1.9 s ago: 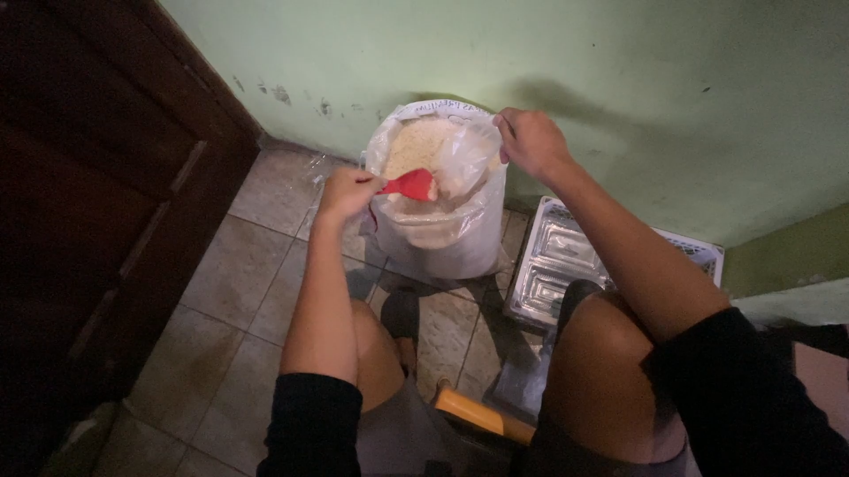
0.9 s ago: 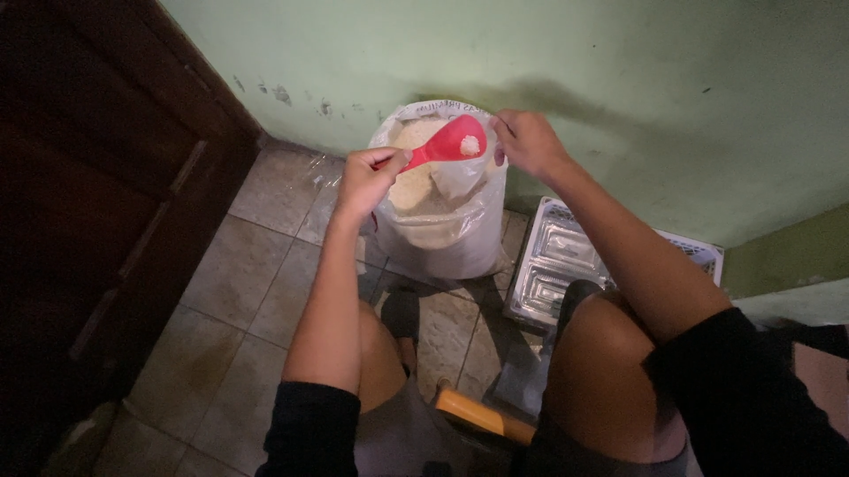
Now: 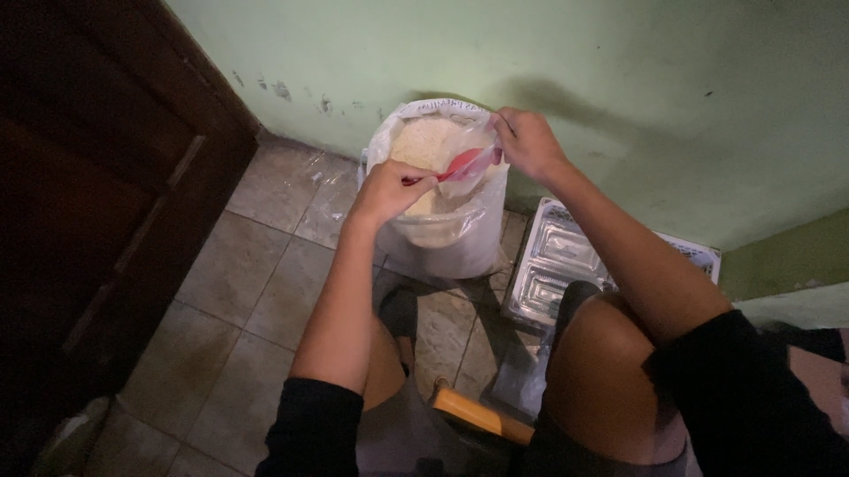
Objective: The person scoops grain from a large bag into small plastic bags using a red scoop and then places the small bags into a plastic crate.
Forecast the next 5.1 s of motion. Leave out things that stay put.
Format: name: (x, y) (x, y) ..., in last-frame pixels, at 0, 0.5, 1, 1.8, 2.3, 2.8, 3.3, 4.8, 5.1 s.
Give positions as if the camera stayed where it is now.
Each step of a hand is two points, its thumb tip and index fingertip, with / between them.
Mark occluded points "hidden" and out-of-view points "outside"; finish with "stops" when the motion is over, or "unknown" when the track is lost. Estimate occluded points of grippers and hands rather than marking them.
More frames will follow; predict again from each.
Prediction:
red plastic scoop: (458, 168) (455, 154) (403, 164) (415, 202) (416, 197) (410, 154) (439, 140) (447, 162) (451, 156)
left hand: (436, 180)/(436, 175) (425, 157)/(426, 155) (381, 163)/(383, 164) (400, 193)/(400, 196) (397, 195)/(396, 197) (386, 160)/(384, 161) (397, 151)/(403, 151) (423, 173)/(424, 164) (424, 166)/(424, 158)

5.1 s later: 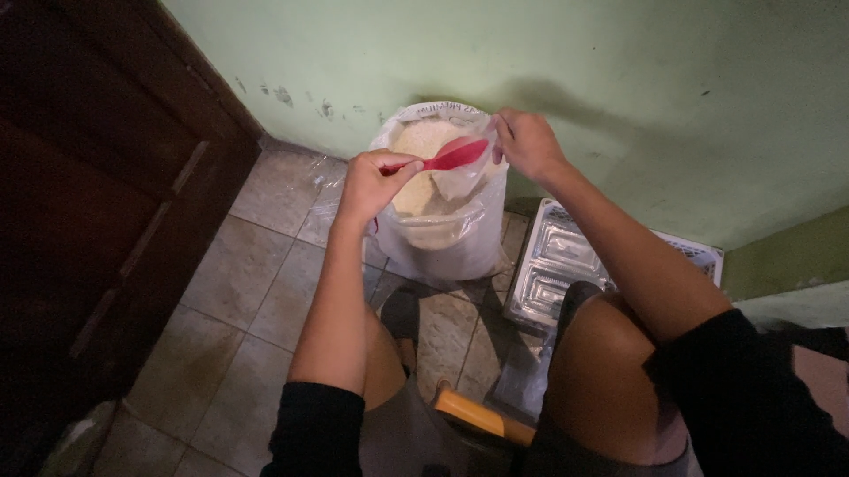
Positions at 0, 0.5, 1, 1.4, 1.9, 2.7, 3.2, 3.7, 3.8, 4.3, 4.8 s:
red plastic scoop: (450, 158) (439, 147) (424, 129) (408, 183) (413, 200) (423, 145) (449, 158) (449, 165) (448, 168) (447, 172) (449, 174)
left hand: (423, 168)/(424, 160) (413, 158)/(415, 150) (399, 143)/(399, 138) (391, 177)/(391, 174) (396, 192)/(393, 192) (386, 158)/(394, 163) (405, 165)/(410, 170) (405, 170)/(411, 177) (407, 173)/(413, 180) (411, 177)/(415, 180) (419, 181)/(420, 178)
right hand: (497, 120)/(492, 137) (488, 144)/(487, 120) (471, 165)/(472, 163) (475, 154)/(479, 151) (488, 137)/(488, 131) (509, 139)/(508, 139) (506, 131)/(503, 132) (497, 129)/(492, 126) (496, 127)/(491, 127) (492, 128)/(487, 128) (487, 140)/(486, 141)

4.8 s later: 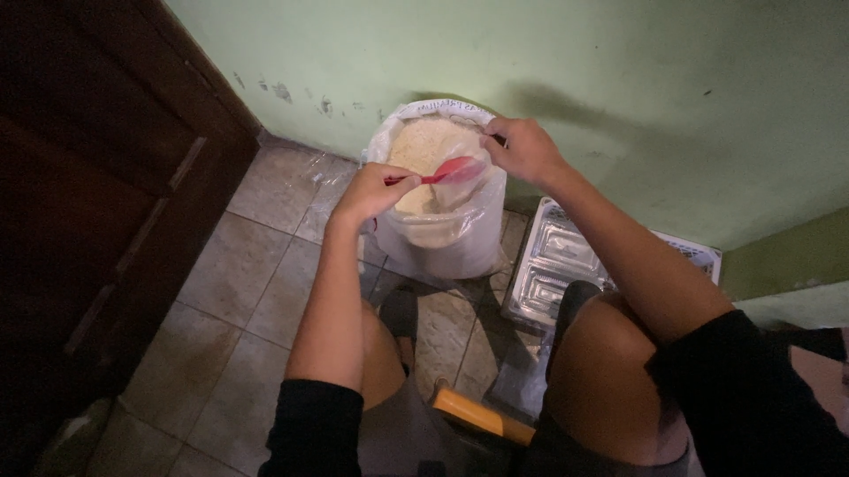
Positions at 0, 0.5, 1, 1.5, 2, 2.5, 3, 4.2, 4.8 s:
red plastic scoop: (448, 172) (426, 153) (424, 207) (403, 176) (433, 145) (454, 165) (451, 172) (446, 163) (432, 157)
left hand: (418, 178)/(419, 176) (389, 158)/(392, 163) (406, 205)/(406, 212) (376, 184)/(378, 190) (394, 158)/(402, 163) (417, 175)/(425, 179) (425, 186)/(429, 176) (417, 174)/(420, 168) (400, 159)/(404, 165)
right hand: (486, 138)/(486, 140) (497, 134)/(497, 138) (500, 135)/(500, 137) (502, 133)/(502, 142) (500, 134)/(502, 145) (497, 131)/(495, 142) (491, 130)/(490, 136) (483, 144)/(494, 139) (499, 148)/(505, 148)

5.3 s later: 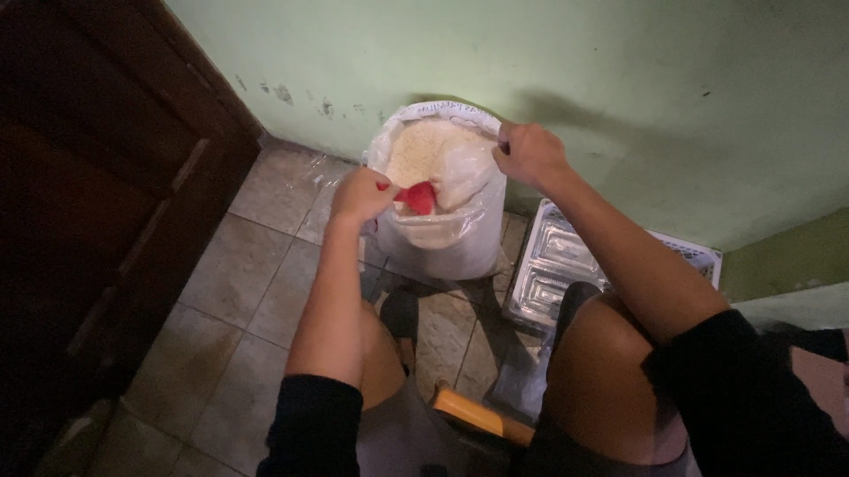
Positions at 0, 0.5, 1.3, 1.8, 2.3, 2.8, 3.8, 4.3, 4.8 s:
red plastic scoop: (413, 197) (413, 195) (436, 151) (447, 162) (446, 164) (445, 167) (449, 182) (447, 163) (417, 185)
left hand: (396, 190)/(395, 194) (392, 194)/(391, 199) (396, 158)/(402, 166) (405, 168)/(411, 173) (408, 169)/(410, 172) (409, 173)/(412, 173) (421, 205)/(424, 202) (411, 192)/(419, 187) (400, 195)/(404, 194)
right hand: (498, 149)/(506, 150) (499, 151)/(506, 150) (496, 141)/(503, 156) (484, 147)/(487, 163) (486, 145)/(491, 160) (488, 142)/(491, 153) (491, 141)/(490, 151) (505, 136)/(510, 146) (507, 140)/(513, 151)

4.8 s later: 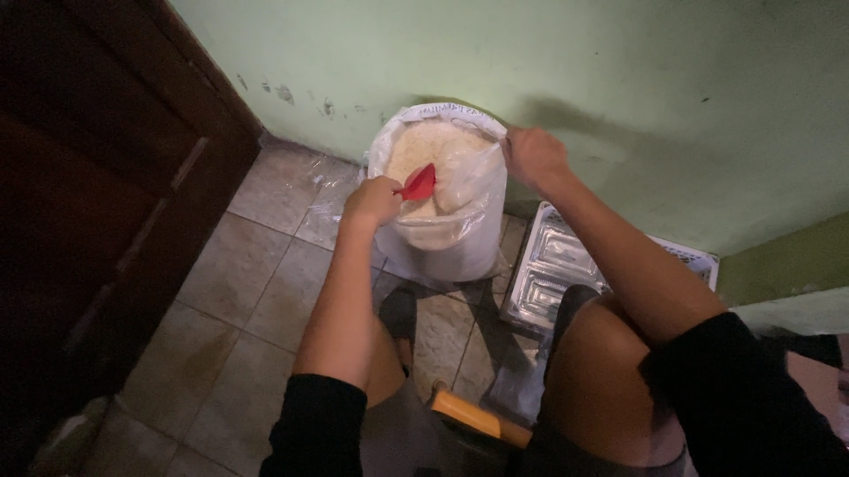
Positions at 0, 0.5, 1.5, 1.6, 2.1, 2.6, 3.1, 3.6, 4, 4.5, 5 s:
red plastic scoop: (417, 186) (410, 190) (404, 172) (407, 165) (456, 168) (450, 184) (452, 180) (398, 168) (420, 208) (405, 173) (446, 161)
left hand: (400, 195)/(404, 194) (402, 200)/(402, 202) (388, 184)/(392, 183) (389, 181)/(394, 180) (429, 179)/(436, 180) (428, 198)/(431, 189) (428, 196)/(431, 187) (386, 180)/(385, 177) (407, 209)/(412, 207) (390, 179)/(389, 185) (410, 172)/(420, 176)
right hand: (507, 142)/(512, 153) (510, 141)/(515, 152) (507, 142)/(511, 152) (506, 143)/(511, 152) (497, 142)/(499, 154) (493, 143)/(492, 151) (490, 187)/(499, 170) (501, 166)/(504, 160) (502, 166)/(505, 161) (501, 154)/(506, 159) (501, 153)/(503, 164)

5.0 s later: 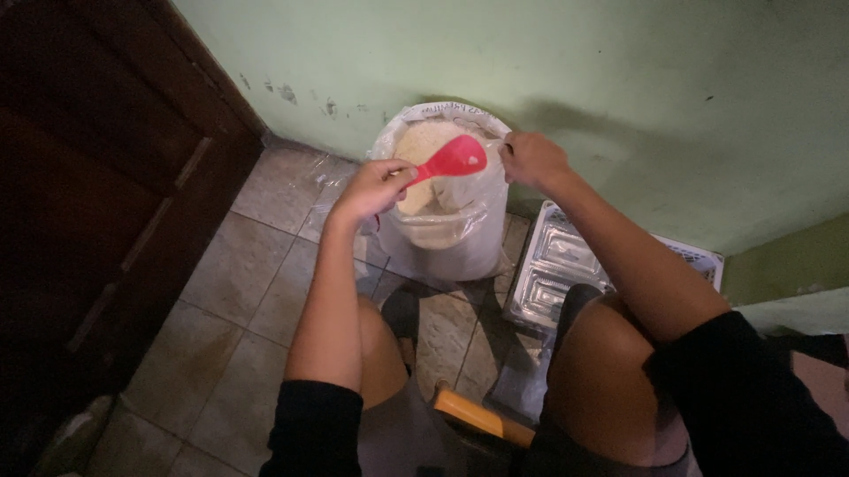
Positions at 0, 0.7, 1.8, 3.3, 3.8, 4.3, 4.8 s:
red plastic scoop: (447, 160) (452, 183) (450, 187) (416, 202) (420, 162) (434, 167) (422, 200)
left hand: (411, 171)/(421, 175) (421, 191)/(424, 186) (422, 192)/(422, 190) (398, 203)/(398, 206) (398, 169)/(398, 175) (405, 173)/(408, 181) (407, 195)/(407, 202)

